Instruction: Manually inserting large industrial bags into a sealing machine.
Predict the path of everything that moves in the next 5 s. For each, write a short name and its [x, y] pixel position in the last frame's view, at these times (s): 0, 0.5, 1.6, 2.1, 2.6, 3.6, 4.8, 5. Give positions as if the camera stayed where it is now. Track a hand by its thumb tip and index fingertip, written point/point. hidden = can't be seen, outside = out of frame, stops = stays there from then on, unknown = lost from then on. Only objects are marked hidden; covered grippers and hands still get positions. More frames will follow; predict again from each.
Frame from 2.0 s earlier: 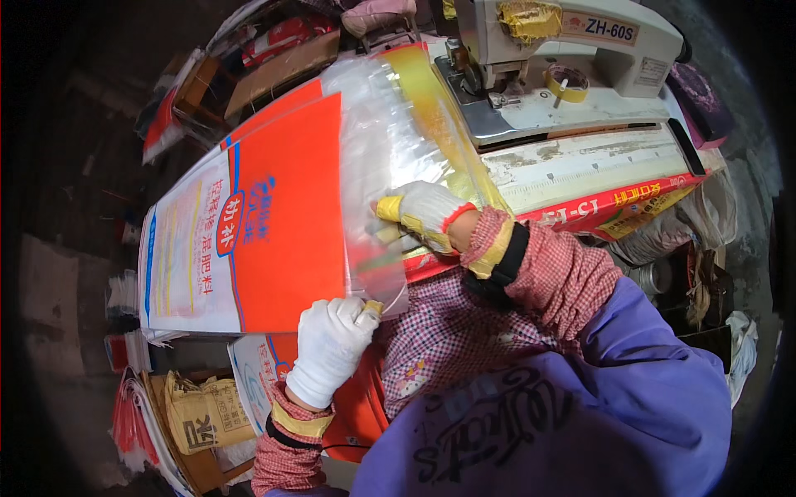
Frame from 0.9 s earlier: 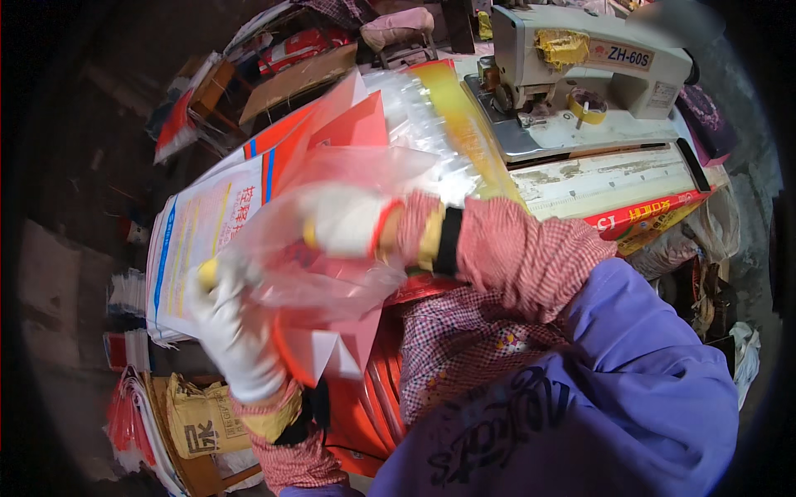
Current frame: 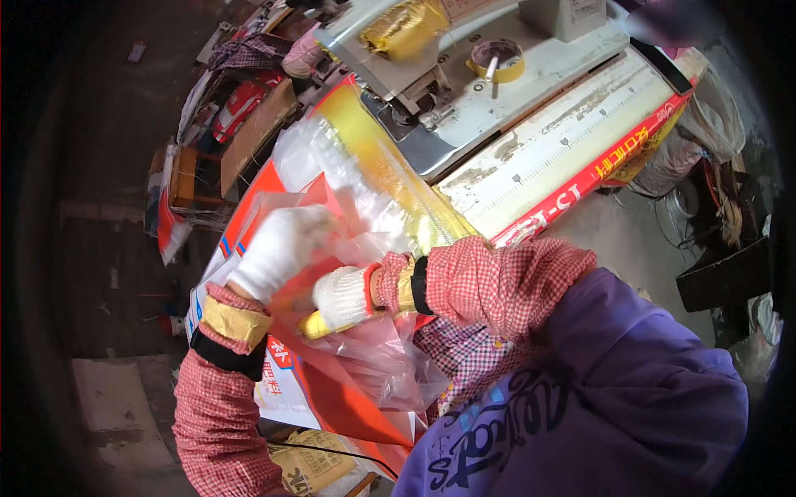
orange and white woven bag with clear liner: [305, 342] [277, 275] [343, 257] [407, 298] [407, 285] [381, 195] [370, 211] [339, 161]
left hand: [316, 223]/[327, 208] [190, 61]/[186, 52] [251, 49]/[237, 61] [343, 119]/[339, 116] [371, 120]/[375, 112] [373, 97]/[366, 94] [461, 404]/[459, 390] [498, 336]/[472, 305]
right hand: [306, 332]/[301, 309] [378, 395]/[362, 379] [442, 248]/[445, 239] [514, 282]/[509, 275] [534, 263]/[528, 254] [434, 146]/[432, 139] [438, 202]/[444, 201] [414, 199]/[418, 200]

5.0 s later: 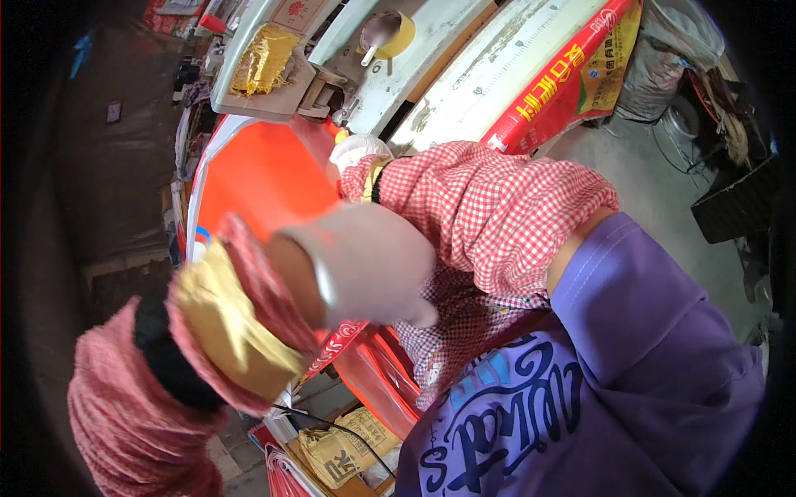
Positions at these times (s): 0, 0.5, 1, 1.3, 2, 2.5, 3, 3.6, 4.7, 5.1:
orange and white woven bag with clear liner: [261, 186] [276, 221] [276, 212] [284, 217] [279, 215] [220, 196] [201, 251] [226, 253] [275, 352] [267, 329]
left hand: [399, 314]/[370, 289] [415, 327]/[397, 321] [313, 363]/[301, 350] [454, 313]/[438, 304] [420, 325]/[411, 313] [313, 156]/[309, 161] [151, 348]/[135, 343] [252, 309]/[253, 307] [387, 390]/[383, 378] [340, 388]/[331, 377]
right hand: [360, 188]/[366, 186] [353, 180]/[354, 176] [373, 185]/[375, 183] [372, 191]/[376, 189] [362, 160]/[372, 157] [328, 179]/[319, 162] [273, 223]/[276, 219] [330, 194]/[312, 184] [323, 237]/[325, 225] [316, 148]/[307, 151]

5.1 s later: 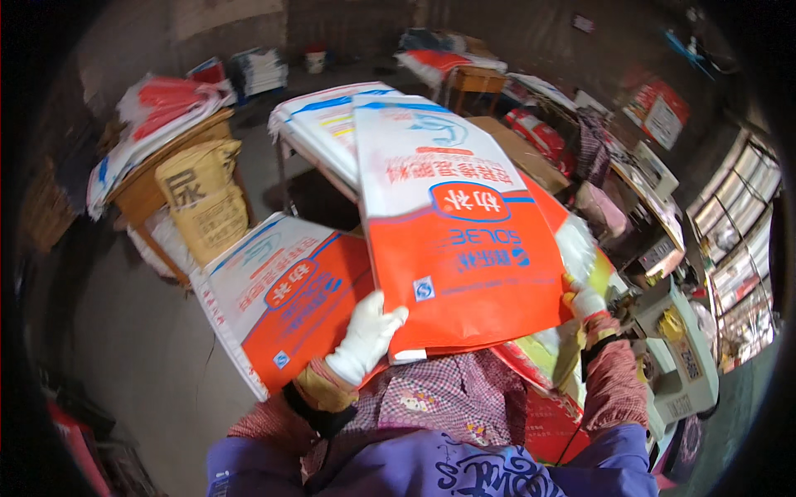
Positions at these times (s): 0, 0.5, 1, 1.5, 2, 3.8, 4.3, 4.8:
orange and white woven bag with clear liner: [454, 217] [246, 279] [282, 312] [307, 287] [307, 343] stops
orange and white woven bag with clear liner: [326, 130] [326, 130] [326, 130] [476, 199] [490, 211] [513, 233] [450, 260] [433, 265]
left hand: [404, 311]/[409, 296] [251, 395]/[253, 394] [300, 415]/[293, 426] [484, 297]/[472, 290] [497, 293]/[494, 289] [554, 311]/[567, 304] [575, 263]/[574, 259] [553, 286]/[553, 286]
right hand: [565, 285]/[560, 274] [374, 285]/[375, 274] [379, 306]/[383, 302] [400, 311]/[398, 308] [521, 310]/[508, 316] [528, 259]/[524, 256] [509, 255]/[502, 246] [486, 263]/[480, 251]

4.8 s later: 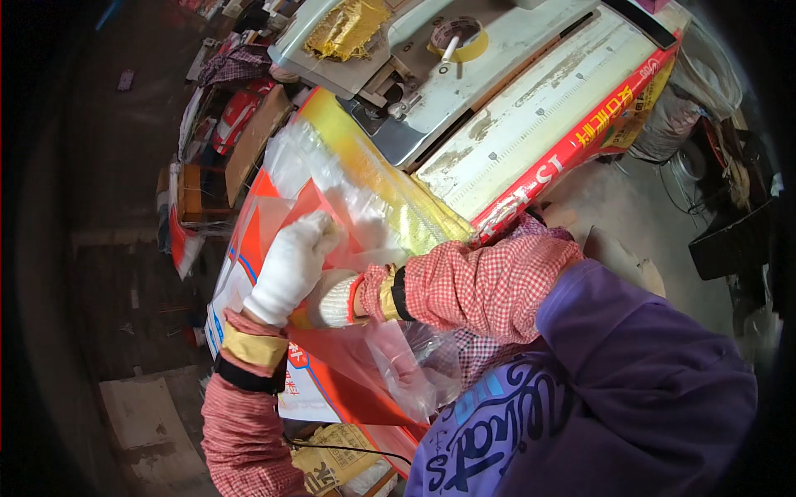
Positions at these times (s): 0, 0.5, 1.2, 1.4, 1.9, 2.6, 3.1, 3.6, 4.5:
orange and white woven bag with clear liner: [317, 348] [291, 291] [316, 275] [319, 273] [304, 288] [390, 300] [397, 281] [333, 218] [283, 213]
left hand: [322, 234]/[323, 228] [195, 166]/[193, 174] [213, 82]/[207, 89] [223, 80]/[214, 89] [216, 89]/[212, 96] [346, 119]/[349, 104] [344, 106]/[341, 107] [339, 101]/[327, 100] [464, 337]/[444, 325]
right hand: [302, 320]/[297, 305] [361, 352]/[362, 343] [423, 204]/[435, 167] [415, 240]/[402, 192] [349, 271]/[346, 257] [519, 241]/[509, 225] [514, 207]/[499, 193] [395, 141]/[400, 136] [396, 161]/[400, 153]

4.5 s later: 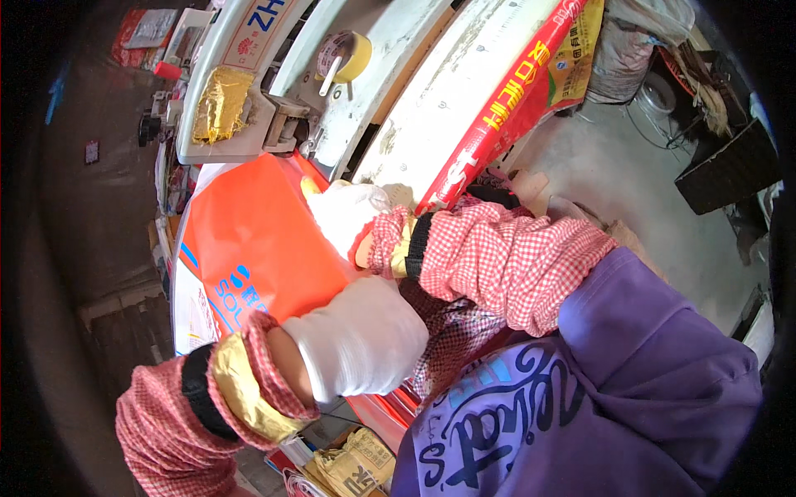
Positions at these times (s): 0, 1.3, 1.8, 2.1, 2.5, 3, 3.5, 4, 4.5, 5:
orange and white woven bag with clear liner: [255, 255] [274, 276] [265, 252] [292, 268] [236, 252] [184, 244] [195, 301] [232, 314] [274, 397] [299, 451]
left hand: [394, 357]/[372, 350] [393, 401]/[383, 400] [436, 339]/[439, 331] [271, 257]/[277, 219] [387, 311]/[372, 308] [272, 191]/[267, 192] [213, 342]/[175, 322] [265, 350]/[267, 347] [337, 449]/[346, 428] [349, 489]/[344, 482]
right hand: [312, 203]/[319, 190] [334, 216]/[342, 215] [336, 217]/[345, 220] [357, 202]/[366, 209] [321, 183]/[332, 175] [290, 236]/[272, 182] [251, 289]/[264, 270] [302, 333]/[291, 321] [278, 308]/[264, 292] [301, 333]/[289, 332]

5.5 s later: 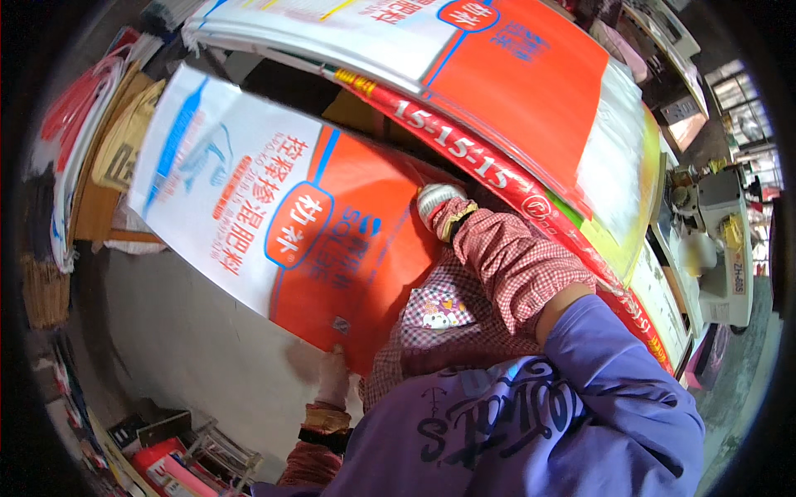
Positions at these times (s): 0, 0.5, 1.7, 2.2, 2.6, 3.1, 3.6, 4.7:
orange and white woven bag with clear liner: [298, 230] [347, 207] [335, 286] stops
orange and white woven bag with clear liner: [454, 37] [454, 37] [471, 39] [498, 48] [477, 61] [438, 107] [491, 37] [535, 89]
left hand: [332, 342]/[339, 347] [351, 280]/[338, 282] [601, 181]/[589, 170] [615, 69]/[611, 68] [659, 107]/[663, 79] [646, 143]/[648, 148] unknown
right hand: [415, 193]/[420, 195] [425, 195]/[429, 190] [593, 158]/[586, 161] [588, 176]/[586, 165] [643, 120]/[624, 111] [605, 140]/[568, 139] [413, 160]/[431, 162] [645, 249]/[631, 235]

